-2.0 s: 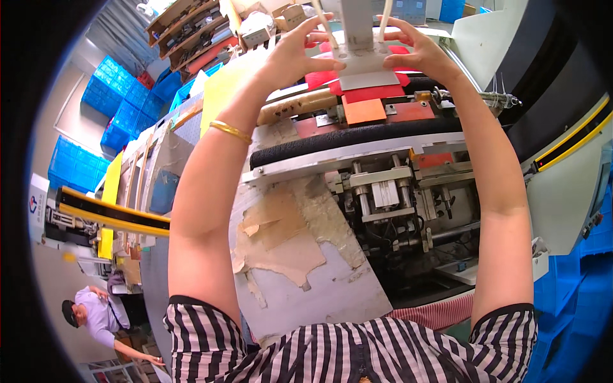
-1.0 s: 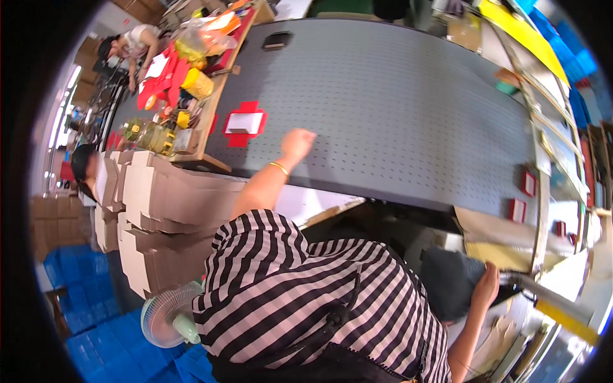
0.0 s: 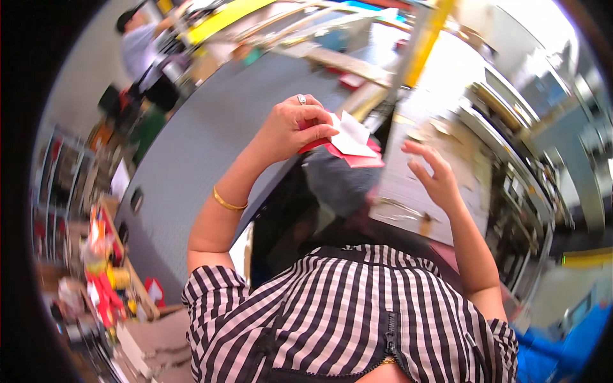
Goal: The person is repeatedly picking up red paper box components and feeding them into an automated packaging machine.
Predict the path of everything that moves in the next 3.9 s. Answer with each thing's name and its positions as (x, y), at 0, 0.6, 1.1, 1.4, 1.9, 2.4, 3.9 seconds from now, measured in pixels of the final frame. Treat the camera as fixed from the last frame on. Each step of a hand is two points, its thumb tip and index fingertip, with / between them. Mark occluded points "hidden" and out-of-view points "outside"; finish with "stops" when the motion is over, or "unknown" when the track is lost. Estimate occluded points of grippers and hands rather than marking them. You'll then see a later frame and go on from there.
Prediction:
red and white box blank: (347, 142) (496, 215) (553, 135) (564, 132) stops
red and white box blank: (153, 290) (153, 290) (153, 290) (153, 290) (153, 290) (160, 273) (561, 192)
left hand: (333, 130)/(327, 124) (471, 206)/(491, 187) (555, 120)/(565, 93) (545, 121)/(550, 99) (211, 173)/(216, 183) (173, 281)/(166, 281) (504, 182)/(526, 159)
right hand: (408, 167)/(407, 143) (498, 236)/(516, 197) (569, 139)/(578, 124) (591, 168)/(586, 149) (387, 206)/(375, 199) (241, 196)/(246, 189) (527, 205)/(554, 173)

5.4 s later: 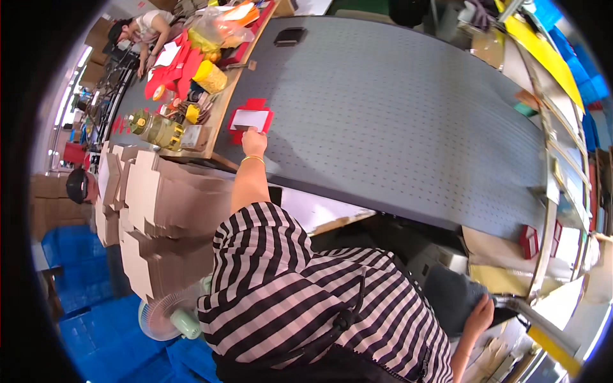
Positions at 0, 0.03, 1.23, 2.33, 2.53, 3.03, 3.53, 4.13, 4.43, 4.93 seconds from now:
red and white box blank: (251, 120) (251, 122) outside outside outside hidden hidden hidden hidden hidden
red and white box blank: hidden hidden hidden hidden (325, 377) (325, 377) (272, 114) (486, 335) outside outside
left hand: (265, 133)/(259, 130) (258, 134)/(251, 130) outside outside (510, 350)/(511, 343) (292, 127)/(291, 127) (253, 131)/(251, 127) (490, 319)/(496, 314) outside outside
right hand: (484, 295)/(481, 303) (486, 296)/(483, 303) outside outside outside (467, 303)/(464, 290) (436, 259)/(438, 245) (478, 353)/(494, 346) outside outside

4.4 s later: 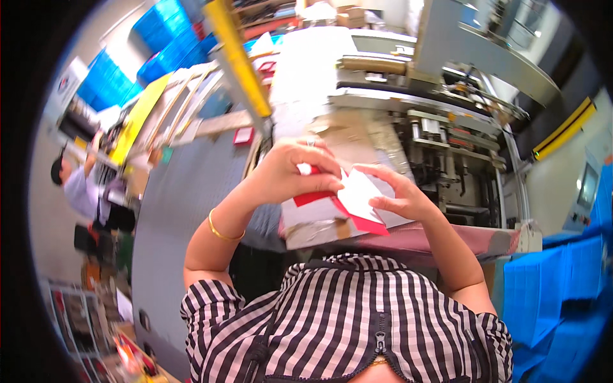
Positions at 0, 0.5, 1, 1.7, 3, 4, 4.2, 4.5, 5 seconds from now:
red and white box blank: (352, 194) (427, 99) (432, 55) hidden hidden hidden hidden hidden hidden
red and white box blank: (182, 370) (182, 370) (182, 370) (182, 370) (278, 188) (427, 64) (422, 55) (422, 55) hidden
left hand: (336, 189)/(335, 179) (400, 106)/(405, 81) (416, 56)/(402, 19) (192, 315)/(194, 316) (287, 182)/(281, 173) (418, 49)/(416, 19) (419, 53)/(404, 18) (289, 144)/(291, 138) (197, 338)/(198, 339)
right hand: (367, 203)/(359, 169) (432, 110)/(434, 83) (484, 48)/(478, 38) (252, 246)/(253, 241) (325, 190)/(313, 167) (445, 52)/(447, 35) (462, 52)/(460, 42) (355, 207)/(345, 202) (235, 243)/(233, 239)

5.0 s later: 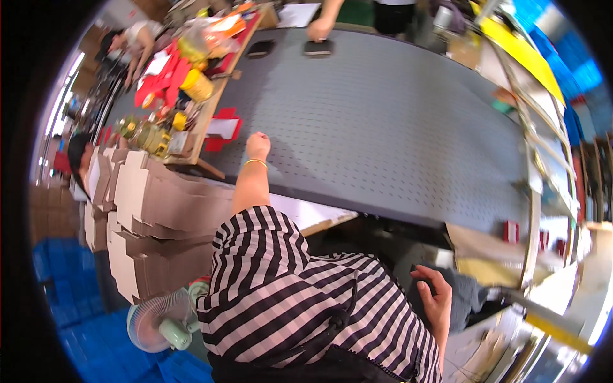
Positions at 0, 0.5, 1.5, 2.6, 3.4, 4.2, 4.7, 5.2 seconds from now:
red and white box blank: (221, 128) (235, 122) outside outside hidden hidden hidden hidden
red and white box blank: hidden hidden hidden hidden (222, 129) (477, 335) outside outside
left hand: (265, 136)/(264, 136) (230, 136)/(231, 135) outside outside (217, 137)/(213, 134) (474, 314)/(479, 306) outside outside
right hand: (418, 282)/(421, 268) (393, 250)/(394, 232) outside outside (394, 229)/(394, 219) (468, 358)/(484, 350) outside outside

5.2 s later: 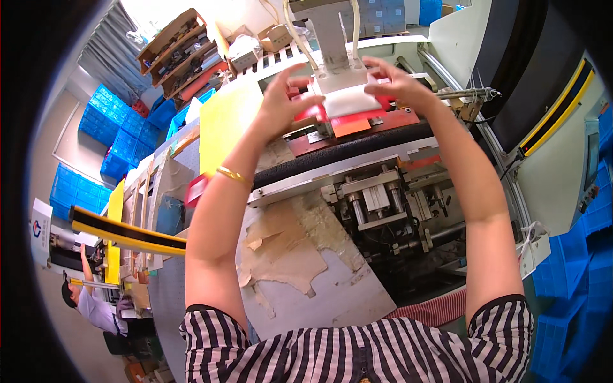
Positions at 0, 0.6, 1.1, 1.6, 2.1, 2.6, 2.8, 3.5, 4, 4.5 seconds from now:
red and white box blank: (349, 101) (298, 103) (298, 103) (298, 103) (298, 103) (298, 103) (298, 103) hidden hidden hidden
red and white box blank: hidden hidden outside outside (208, 343) (313, 282) (331, 254) (356, 89) (356, 89) hidden
left hand: (321, 99)/(305, 70) (249, 251)/(248, 235) outside outside (200, 355)/(202, 354) (277, 319)/(270, 312) (301, 301)/(300, 281) (327, 95)/(288, 41) (200, 315)/(203, 312) outside
right hand: (364, 88)/(363, 61) (326, 295)/(317, 287) (238, 354)/(238, 345) (245, 360)/(240, 356) (239, 341)/(229, 337) (326, 307)/(306, 271) (353, 288)/(340, 241) (378, 47)/(375, 19) (291, 342)/(283, 333) (231, 366)/(230, 358)

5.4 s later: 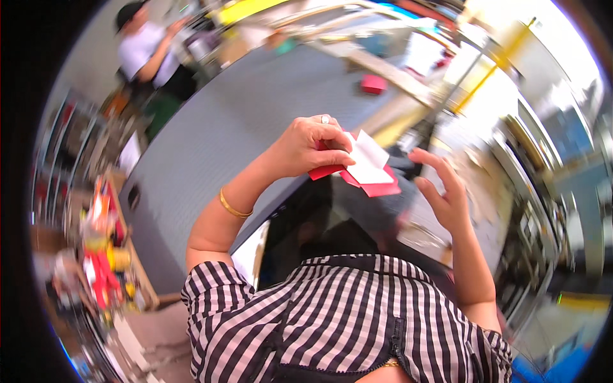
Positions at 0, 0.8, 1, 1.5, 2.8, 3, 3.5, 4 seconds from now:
red and white box blank: (362, 163) (575, 223) (580, 196) (579, 178) hidden hidden hidden hidden
red and white box blank: hidden hidden hidden hidden (172, 236) (241, 160) (510, 255) (555, 206)
left hand: (349, 157)/(344, 148) (544, 199)/(556, 186) (569, 172)/(580, 146) (482, 168)/(487, 151) (174, 235)/(172, 237) (232, 164)/(232, 165) (518, 254)/(524, 247) (553, 196)/(562, 176)
right hand: (417, 182)/(416, 156) (553, 225)/(564, 204) (582, 196)/(591, 181) (490, 252)/(489, 238) (299, 236)/(289, 222) (332, 219)/(322, 201) (503, 265)/(512, 235) (563, 216)/(569, 199)

